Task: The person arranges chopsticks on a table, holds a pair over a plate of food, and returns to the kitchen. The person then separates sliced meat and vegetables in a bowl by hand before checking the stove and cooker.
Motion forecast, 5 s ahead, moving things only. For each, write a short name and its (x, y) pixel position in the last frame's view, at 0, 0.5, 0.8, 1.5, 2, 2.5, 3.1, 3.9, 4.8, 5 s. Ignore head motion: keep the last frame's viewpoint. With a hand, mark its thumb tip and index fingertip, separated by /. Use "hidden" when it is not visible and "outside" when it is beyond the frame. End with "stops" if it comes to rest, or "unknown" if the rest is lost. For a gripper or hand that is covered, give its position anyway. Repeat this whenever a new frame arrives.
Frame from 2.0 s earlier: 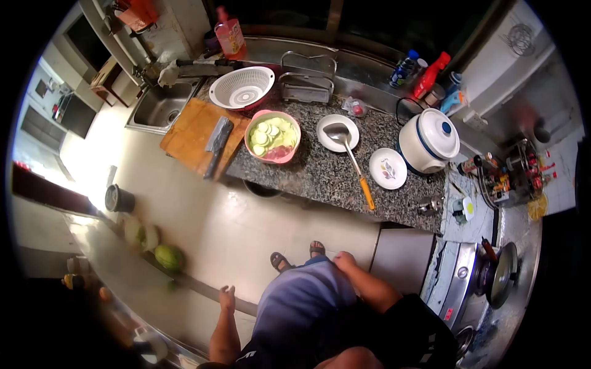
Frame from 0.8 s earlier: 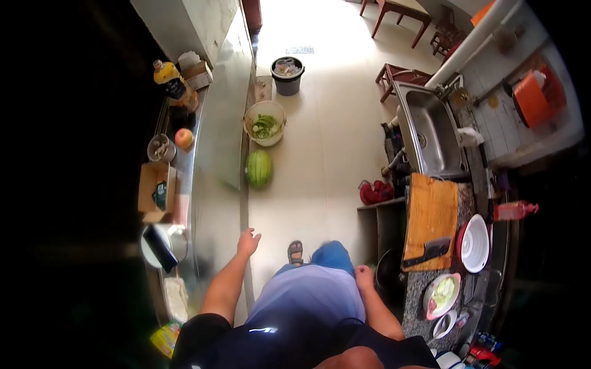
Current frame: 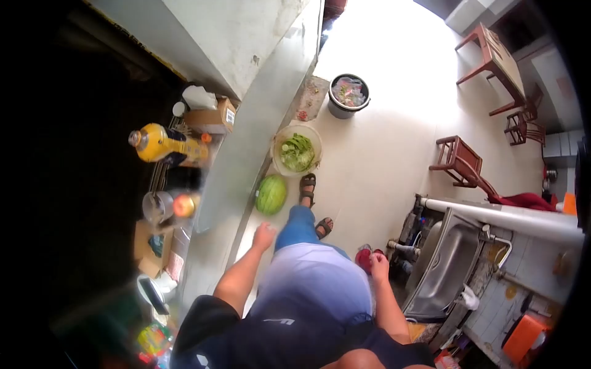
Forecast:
left hand: (274, 231)/(268, 225) (270, 197)/(264, 195) (275, 193)/(269, 193) (275, 203)/(268, 202) (322, 143)/(315, 139) (458, 78)/(453, 74) (477, 68)/(473, 65) (497, 53)/(496, 51) stops
right hand: (374, 256)/(372, 257) (374, 216)/(375, 218) (381, 197)/(382, 200) (386, 194)/(386, 196) (404, 224)/(403, 229) (476, 152)/(472, 156) (500, 123)/(497, 127) (525, 83)/(524, 83) (503, 48)/(502, 49) (504, 51)/(503, 50)

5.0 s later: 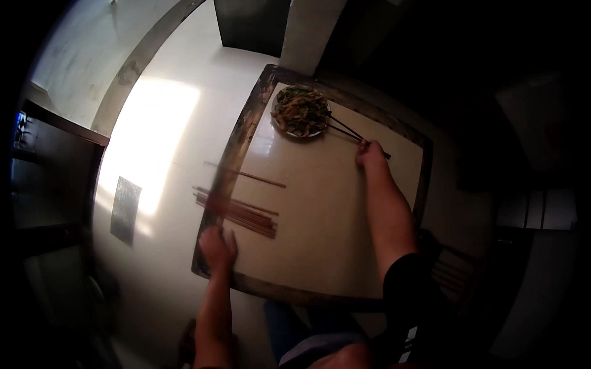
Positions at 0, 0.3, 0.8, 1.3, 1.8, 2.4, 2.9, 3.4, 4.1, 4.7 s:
pair of brown wooden chopsticks: (358, 137) (382, 136) (366, 146) (359, 141) (378, 135) (439, 177) (363, 130) (374, 126) (428, 263) (319, 127)
right hand: (373, 140)/(366, 140) (397, 138)/(389, 136) (366, 142)/(365, 141) (354, 137)/(353, 137) (390, 133)/(384, 129) (443, 169)/(437, 170) (368, 124)/(363, 125) (383, 121)/(376, 121) (446, 214)/(435, 226) (316, 122)/(313, 121)

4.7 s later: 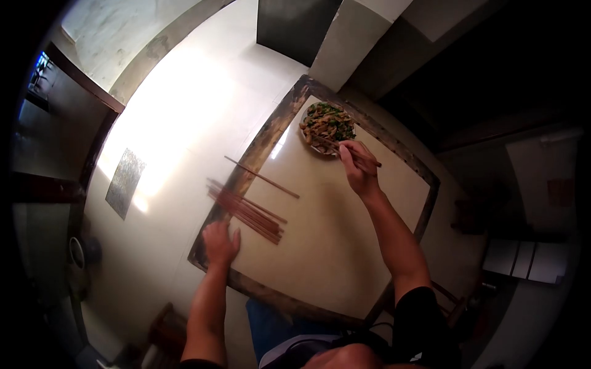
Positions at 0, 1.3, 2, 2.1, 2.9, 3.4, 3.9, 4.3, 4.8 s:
pair of brown wooden chopsticks: (349, 152) (353, 142) (384, 149) (391, 168) (427, 291) (417, 276) (352, 185) (346, 185) (348, 190)
slice of cooked meat: hidden hidden (334, 131) (339, 143) (348, 325) (348, 335) hidden hidden hidden
left hand: (237, 230)/(228, 225) (237, 230)/(228, 223) (238, 230)/(228, 223) (238, 230)/(228, 222) (240, 231)/(231, 223) (240, 232)/(231, 223) (240, 231)/(231, 225) (236, 232)/(228, 226) (226, 264)/(215, 256)
right hand: (347, 147)/(344, 145) (353, 133)/(348, 133) (403, 151)/(395, 147) (418, 168)/(409, 163) (480, 265)/(467, 268) (473, 244)/(467, 243) (357, 197)/(354, 190) (352, 198)/(350, 190) (349, 324)/(350, 319)

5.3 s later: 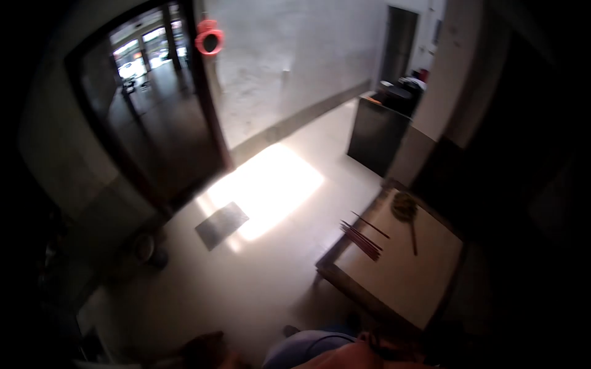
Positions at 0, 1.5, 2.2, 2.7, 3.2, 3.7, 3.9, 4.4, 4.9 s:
left hand: (241, 347)/(233, 344) (132, 316)/(135, 321) (94, 303)/(98, 310) (82, 309)/(86, 315) (70, 319)/(74, 324) (66, 324)/(69, 328) (64, 325)/(68, 329) unknown
right hand: (354, 327)/(353, 326) (143, 245)/(145, 245) (98, 241)/(99, 241) (89, 268)/(90, 266) (68, 280)/(69, 280) (53, 288)/(54, 288) (57, 293)/(58, 293) (52, 306)/(52, 305) unknown

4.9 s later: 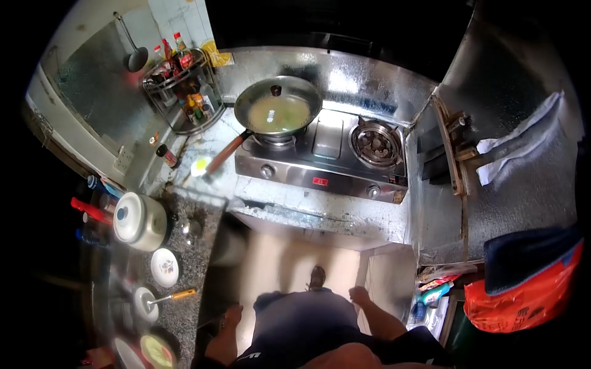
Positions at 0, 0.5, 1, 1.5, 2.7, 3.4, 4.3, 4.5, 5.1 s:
left hand: (243, 309)/(241, 307) (246, 278)/(244, 279) (244, 289)/(245, 287) (244, 295)/(243, 295) (243, 291)/(242, 290) (248, 292)/(244, 291) (255, 306)/(257, 310) (257, 308)/(256, 310) outside
right hand: (349, 295)/(350, 295) (344, 288)/(345, 288) (341, 294)/(342, 293) (340, 281)/(341, 283) (339, 285)/(339, 285) (342, 282)/(342, 284) (349, 292)/(350, 292) (351, 295)/(355, 297) (317, 323)/(323, 323)

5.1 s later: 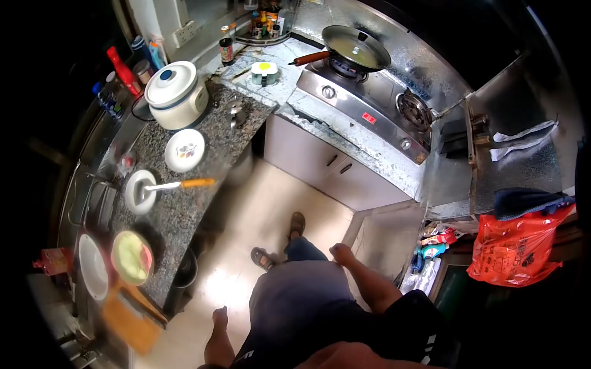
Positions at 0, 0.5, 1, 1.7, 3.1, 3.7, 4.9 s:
left hand: (226, 307)/(225, 311) (228, 280)/(229, 282) (229, 284)/(228, 287) (232, 287)/(229, 289) (230, 293)/(228, 295) (230, 293)/(228, 294) (142, 270)/(136, 267)
right hand: (330, 248)/(334, 251) (320, 245)/(324, 248) (330, 253)/(334, 255) (329, 254)/(333, 256) (323, 247)/(327, 252) (323, 253)/(327, 255) (318, 251)/(324, 253)

